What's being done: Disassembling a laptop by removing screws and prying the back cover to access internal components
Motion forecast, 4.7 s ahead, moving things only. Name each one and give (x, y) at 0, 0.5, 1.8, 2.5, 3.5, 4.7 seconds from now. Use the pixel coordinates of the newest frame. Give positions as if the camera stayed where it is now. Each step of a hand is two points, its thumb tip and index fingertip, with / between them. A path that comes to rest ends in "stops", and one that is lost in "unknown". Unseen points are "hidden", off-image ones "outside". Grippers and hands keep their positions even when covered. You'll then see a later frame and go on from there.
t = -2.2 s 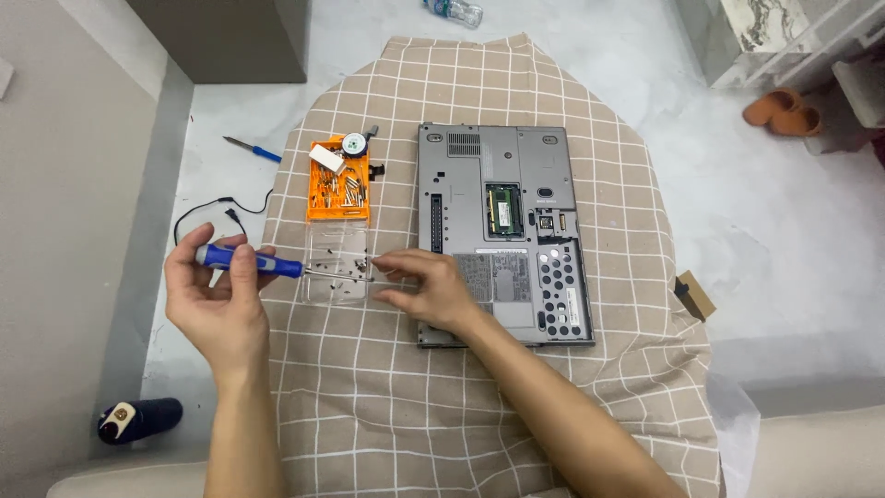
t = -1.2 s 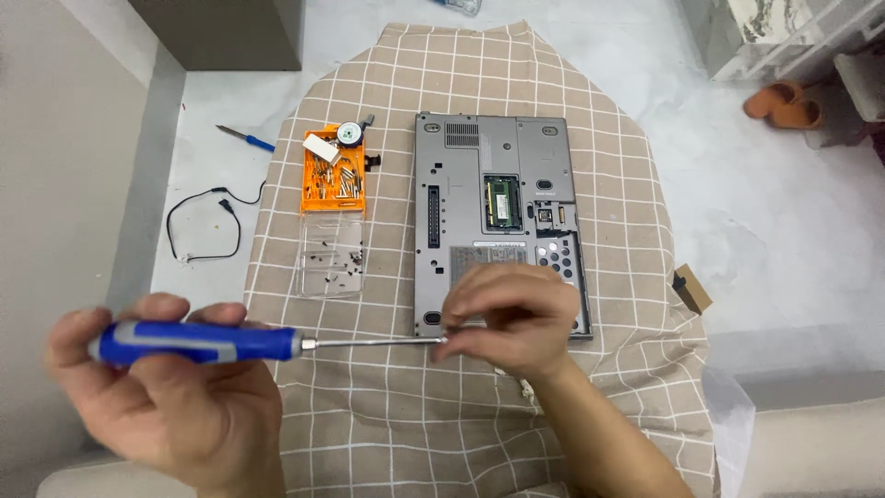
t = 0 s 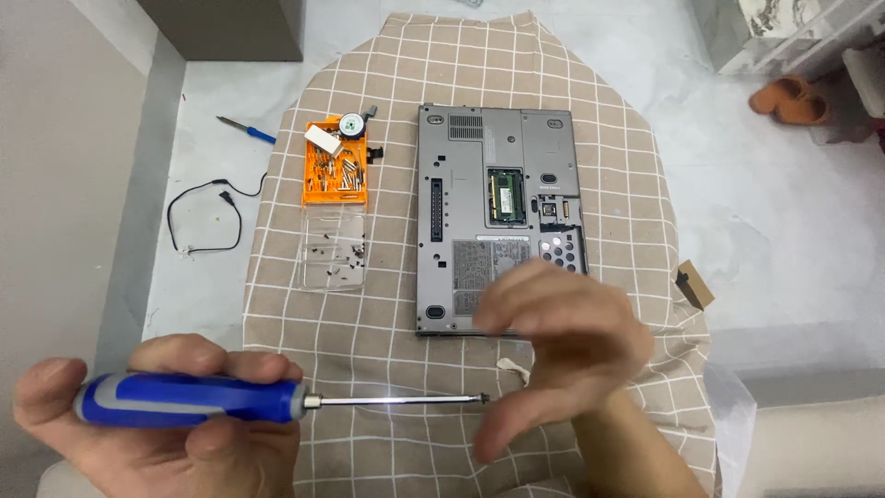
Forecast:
blue and grey screwdriver: (263, 400) (357, 310) (419, 300) (413, 295) (417, 312) (414, 313)
small dark screw: (485, 398) (411, 315) hidden hidden hidden hidden
left hand: (212, 421)/(83, 375) (388, 320)/(337, 283) (418, 316)/(436, 277) (425, 314)/(420, 270) (421, 313)/(438, 291) (413, 318)/(441, 288)
right hand: (482, 445)/(517, 325) (430, 274)/(422, 251) (418, 326)/(397, 294) (429, 315)/(411, 281) (443, 317)/(438, 296) (422, 350)/(403, 302)

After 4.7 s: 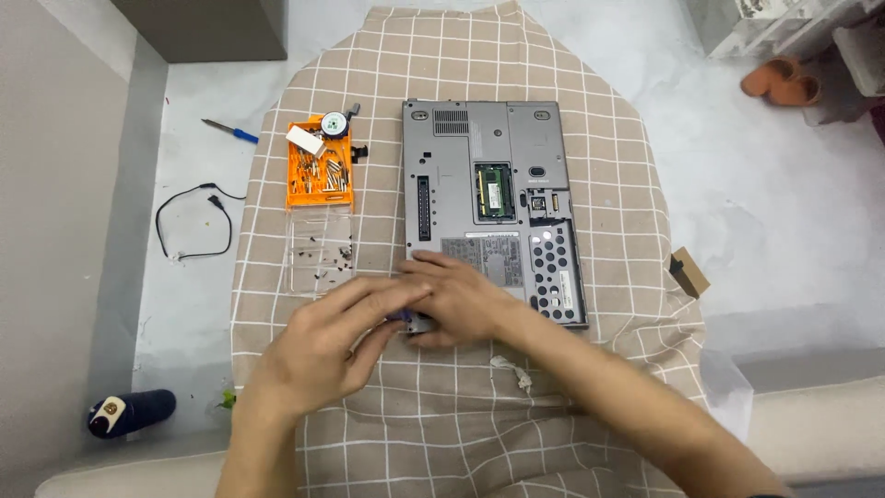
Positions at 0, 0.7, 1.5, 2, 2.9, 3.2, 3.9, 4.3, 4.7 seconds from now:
blue and grey screwdriver: (398, 315) (404, 298) (389, 310) (355, 310) (355, 313) (359, 311) (359, 312) (401, 313) (392, 324)
left hand: (398, 320)/(424, 289) (436, 323)/(408, 276) (421, 325)/(410, 292) (387, 284)/(348, 304) (389, 288)/(358, 306) (394, 285)/(361, 304) (397, 284)/(361, 302) (440, 326)/(422, 304) (425, 320)/(411, 303)
right hand: (414, 350)/(393, 302) (410, 323)/(411, 321) (413, 328)/(403, 312) (411, 324)/(397, 306) (420, 334)/(418, 313) (421, 331)/(420, 312) (419, 330)/(422, 315) (409, 327)/(410, 321) (407, 328)/(402, 325)

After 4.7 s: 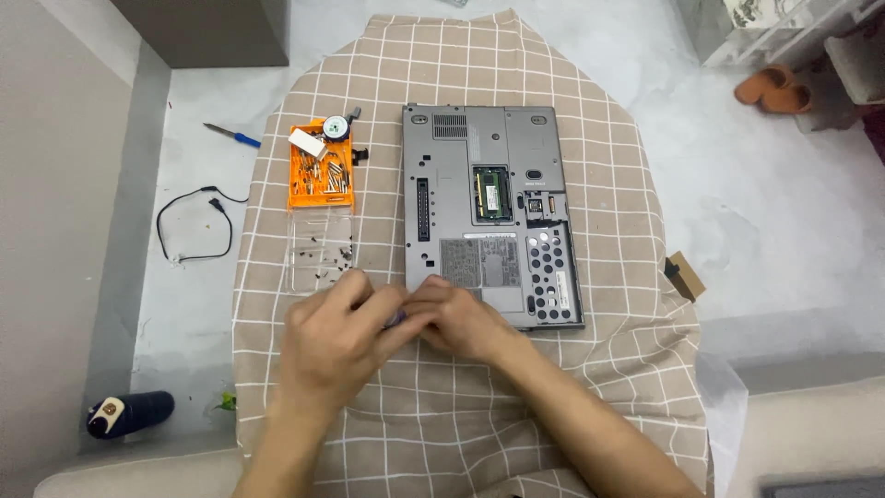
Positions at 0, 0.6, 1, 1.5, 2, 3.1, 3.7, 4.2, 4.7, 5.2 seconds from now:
blue and grey screwdriver: (394, 317) (374, 312) (288, 319) (223, 334) (312, 322) (369, 316) (379, 321) (380, 324) (395, 300) hidden
left hand: (426, 313)/(412, 296) (413, 295)/(382, 297) (264, 278)/(243, 307) (176, 291)/(167, 319) (300, 296)/(272, 309) (375, 331)/(368, 315) (386, 335)/(380, 320) (387, 335)/(381, 321) (400, 303)/(375, 308) (407, 292)/(367, 291)
right hand: (408, 325)/(403, 322) (409, 324)/(404, 318) (404, 316)/(390, 314) (412, 338)/(404, 347) (436, 343)/(406, 332) (431, 345)/(427, 318) (431, 342)/(426, 317) (430, 340)/(426, 317) (393, 327)/(399, 289) (388, 325)/(382, 288)

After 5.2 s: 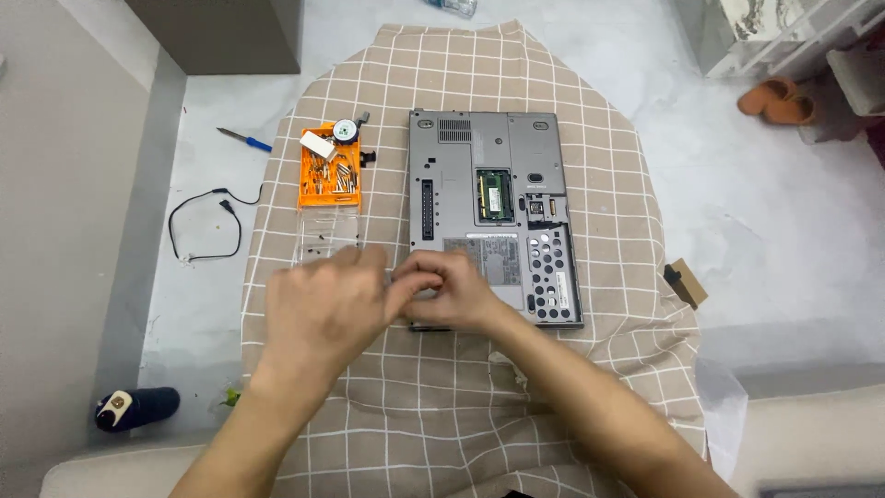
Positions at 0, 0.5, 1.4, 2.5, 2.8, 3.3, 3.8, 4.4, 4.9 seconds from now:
blue and grey screwdriver: hidden hidden (384, 285) (390, 296) (355, 282) (280, 290) (153, 265) (292, 238) (297, 237)
left hand: (411, 278)/(373, 277) (402, 273)/(357, 278) (389, 306)/(385, 283) (369, 309)/(409, 282) (352, 281)/(341, 263) (206, 262)/(210, 252) (78, 217)/(73, 210) (296, 239)/(289, 243) (299, 242)/(290, 240)
right hand: (392, 314)/(387, 278) (388, 307)/(388, 282) (405, 305)/(383, 282) (406, 289)/(383, 282) (435, 299)/(412, 250) (429, 335)/(420, 301) (330, 236)/(329, 229) (349, 194)/(360, 192) (353, 195)/(357, 197)

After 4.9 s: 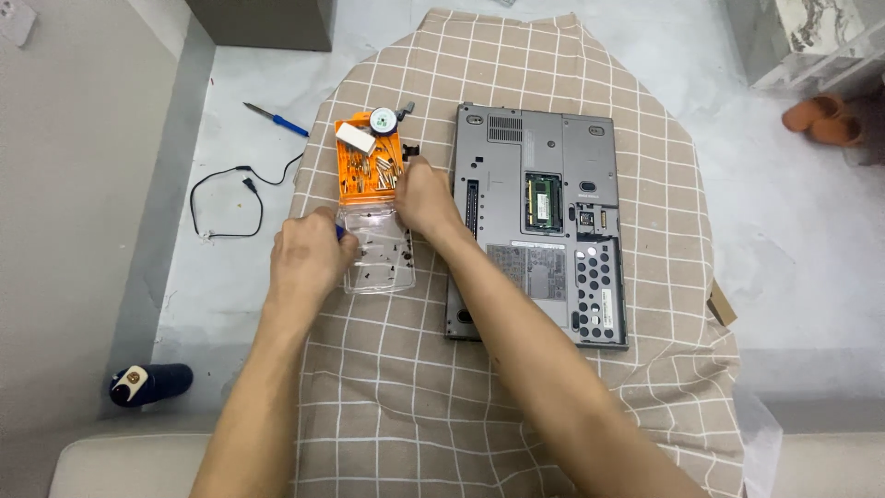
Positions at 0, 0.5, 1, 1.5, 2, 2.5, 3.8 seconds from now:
blue and grey screwdriver: (340, 232) (355, 245) (475, 340) (482, 372) (460, 380) (447, 371) (446, 364)
orange bit case with clear lid: (375, 202) (399, 203) (526, 248) (554, 265) (547, 271) (536, 269) (535, 264)
left hand: (343, 238)/(332, 235) (368, 251)/(352, 250) (503, 318)/(482, 330) (535, 355)/(508, 314) (524, 372)/(487, 322) (503, 356)/(470, 315) (497, 346)/(468, 306)
right hand: (400, 192)/(402, 193) (430, 180)/(432, 150) (574, 185)/(542, 182) (595, 193)/(561, 193) (609, 202)/(583, 193) (596, 213)/(570, 194) (588, 221)/(565, 200)

